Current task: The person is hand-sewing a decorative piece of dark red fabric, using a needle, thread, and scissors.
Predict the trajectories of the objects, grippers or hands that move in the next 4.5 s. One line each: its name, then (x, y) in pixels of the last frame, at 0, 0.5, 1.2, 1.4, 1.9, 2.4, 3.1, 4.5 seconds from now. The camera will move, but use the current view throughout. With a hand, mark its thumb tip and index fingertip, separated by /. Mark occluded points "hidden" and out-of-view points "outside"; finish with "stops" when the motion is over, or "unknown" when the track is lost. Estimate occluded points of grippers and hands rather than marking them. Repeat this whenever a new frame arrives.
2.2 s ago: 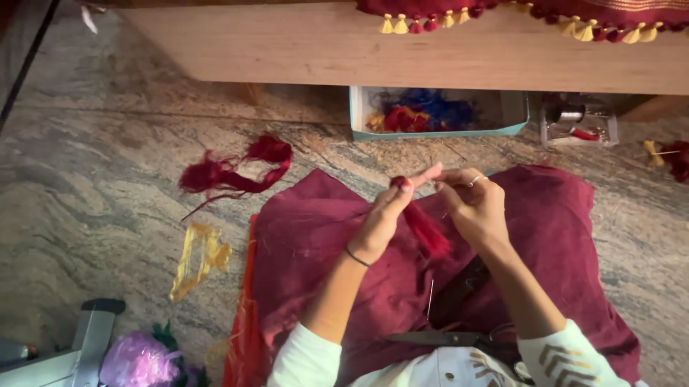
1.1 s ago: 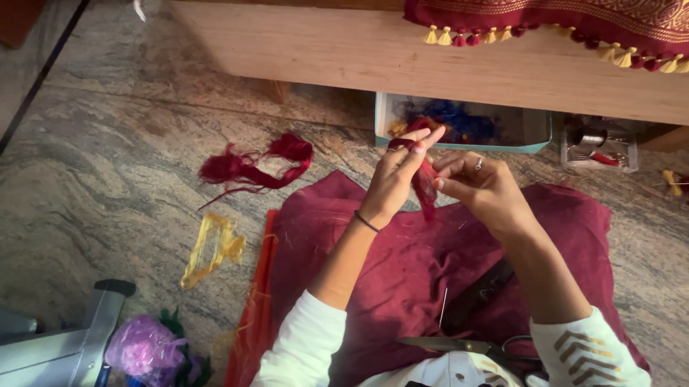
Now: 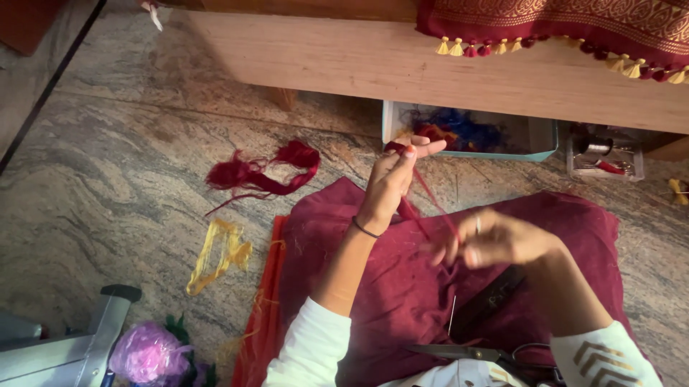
red silk thread bundle: (407, 204) (394, 161) (375, 220) (372, 239) (403, 247) (323, 214) (338, 260) (309, 288)
thin red thread strand: (436, 202) (632, 255) outside outside (672, 342) stops
dark brown comb: (488, 300) (488, 300) (488, 300) (488, 300) (488, 300) (488, 300) (465, 312) (402, 223)
left hand: (408, 146)/(427, 136) (428, 167)/(445, 157) (333, 199)/(345, 198) (336, 195)/(347, 194) (381, 189)/(389, 183) (284, 202)/(293, 193) (295, 235)/(306, 227) (262, 284)/(275, 275)
right hand: (465, 254)/(449, 251) (463, 203)/(465, 188) outside outside (589, 237)/(592, 236) (414, 255)/(406, 252) (490, 304)/(474, 290) (404, 245)/(407, 246)

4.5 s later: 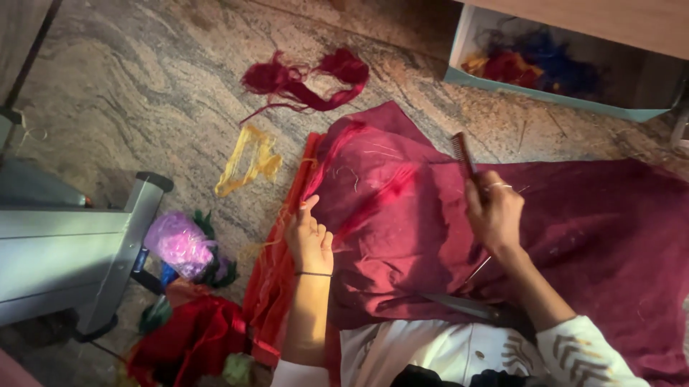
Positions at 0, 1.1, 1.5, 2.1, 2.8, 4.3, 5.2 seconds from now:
red silk thread bundle: (350, 215) (333, 175) (341, 186) (343, 203) (364, 203) (350, 202) (352, 201)
dark brown comb: (467, 163) (508, 290) stops
long sewing needle: (479, 268) (479, 268) (479, 268) (479, 268) (479, 268) (517, 189) (512, 191)
left hand: (304, 203)/(316, 196) (288, 150)/(301, 141) (288, 154)/(301, 142) (460, 187)/(451, 192) (494, 217)/(493, 212) (490, 183)/(494, 180) (490, 173)/(492, 174)
right hand: (463, 187)/(467, 189) (395, 217)/(385, 210) (440, 192)/(436, 191) (451, 197)/(450, 198) (502, 215)/(495, 212) (525, 187)/(535, 194) (513, 188)/(520, 194)

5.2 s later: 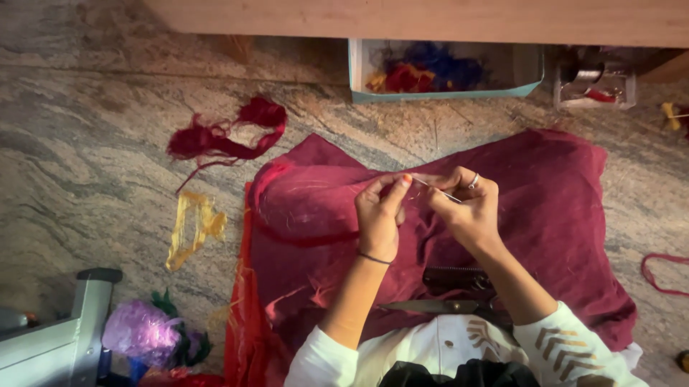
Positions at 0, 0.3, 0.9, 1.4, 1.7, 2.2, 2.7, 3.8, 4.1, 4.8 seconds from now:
long sewing needle: (435, 189) (431, 192) (420, 217) (416, 209) (424, 220) (419, 221) (429, 221) (420, 183) (417, 193) (405, 184)
left hand: (407, 180)/(409, 180) (400, 178)/(407, 176) (400, 187)/(402, 189) (379, 181)/(397, 194) (417, 202)/(410, 186) (406, 190)/(408, 191) (424, 191)/(417, 180) (372, 175)/(364, 168) (405, 187)/(399, 180) (390, 187)/(393, 184)
right hand: (430, 188)/(437, 192) (424, 191)/(425, 191) (418, 196)/(413, 174) (415, 194)/(416, 191) (420, 187)/(415, 191) (421, 197)/(415, 178) (427, 187)/(421, 189) (425, 189)/(422, 198) (418, 196)/(415, 187) (411, 187)/(415, 182)

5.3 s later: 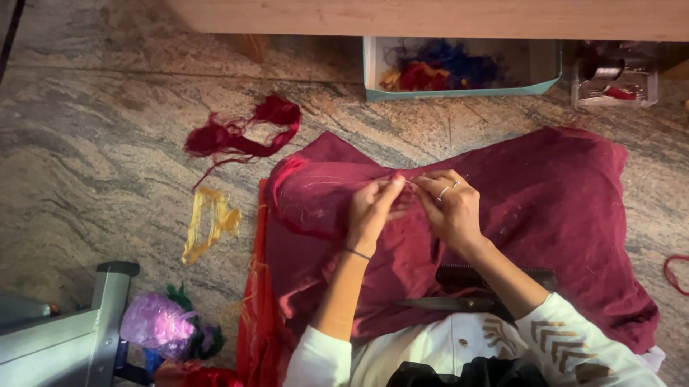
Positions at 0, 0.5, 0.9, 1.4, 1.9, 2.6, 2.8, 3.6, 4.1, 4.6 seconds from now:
red silk thread bundle: (296, 228) (294, 225) (354, 188) (437, 160) (534, 99) (615, 103) (640, 105) (615, 182) (599, 178) (579, 187)
dark brown comb: (487, 279) (487, 279) (487, 279) (487, 279) (487, 279) (484, 273) (502, 260) (586, 197) (655, 145) hidden
long sewing needle: (411, 183) (408, 188) (415, 174) (493, 124) (565, 68) (687, 41) outside (554, 191) (559, 189) (524, 185)
left hand: (387, 180)/(397, 179) (395, 186)/(405, 193) (432, 224)/(426, 242) (380, 215)/(386, 225) (442, 161)/(437, 148) (611, 106)/(606, 100) outside (545, 200)/(552, 204) (551, 198)/(559, 201) (515, 194)/(523, 198)
right hand: (415, 187)/(415, 177) (412, 190)/(416, 187) (421, 179)/(430, 181) (499, 128)/(506, 132) (581, 73)/(583, 81) (482, 273)/(487, 263) (482, 277)/(478, 265) (621, 212)/(618, 176) (619, 194)/(624, 164) (617, 196)/(617, 178)

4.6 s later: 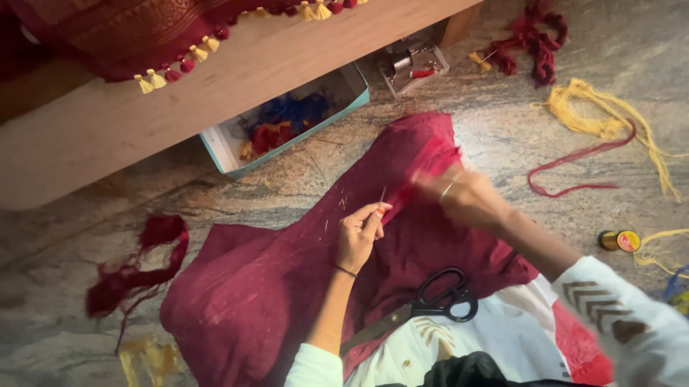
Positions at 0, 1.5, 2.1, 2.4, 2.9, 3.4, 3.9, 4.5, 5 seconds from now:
dark brown comb: hidden hidden hidden hidden (410, 177) (443, 129) (443, 117) hidden hidden
long sewing needle: (382, 198) (385, 204) (384, 207) (382, 204) (384, 204) (387, 207) (379, 220) (373, 222) (377, 226)
left hand: (379, 209)/(389, 208) (384, 213)/(391, 207) (382, 214)/(388, 209) (383, 212)/(388, 205) (381, 213)/(383, 201) (384, 215)/(385, 203) (376, 226)/(376, 215) stops
right hand: (447, 171)/(436, 159) (464, 161)/(456, 141) (455, 178)/(451, 172) (453, 179)/(438, 161) (457, 176)/(446, 166) (451, 149)/(450, 130) stops

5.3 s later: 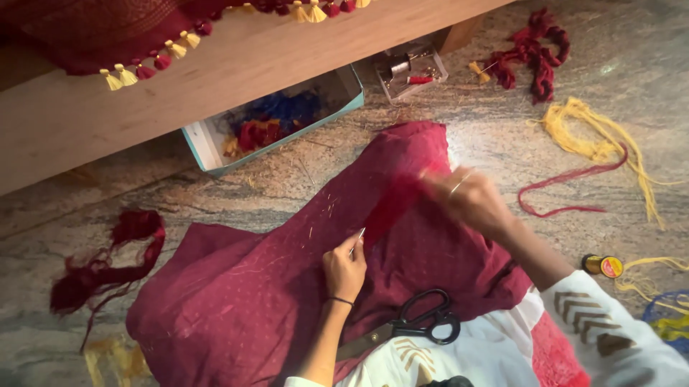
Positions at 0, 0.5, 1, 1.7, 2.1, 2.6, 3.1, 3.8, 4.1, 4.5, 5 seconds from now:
red silk thread bundle: (395, 201) (394, 201) (396, 197) (394, 201) (392, 199) (393, 196) (406, 187) (417, 164) (410, 177) (414, 170) (413, 178)
dark brown comb: hidden hidden hidden hidden (407, 180) (401, 189) (475, 172) (423, 199) (413, 159) (415, 177) (411, 174)
long sewing needle: (361, 235) (360, 236) (358, 235) (360, 238) (356, 236) (359, 234) (382, 146) (408, 198) (394, 203) (391, 204) (387, 210)
left hand: (358, 239)/(359, 231) (359, 238)/(359, 232) (356, 238)/(356, 232) (358, 240)/(358, 236) (355, 240)/(356, 232) (357, 240)/(358, 231) (391, 158)/(395, 164) (410, 209)/(418, 202) (394, 212)/(403, 206) (386, 216)/(397, 207) (385, 222)/(394, 214)
right hand: (444, 176)/(432, 163) (441, 172)/(429, 156) (448, 165)/(442, 156) (460, 183)/(447, 169) (449, 201)/(421, 183) (435, 209)/(409, 193) (486, 181)/(495, 166) (445, 189)/(441, 182) (435, 179)/(433, 172) (438, 195)/(422, 179) (444, 175)/(440, 167)

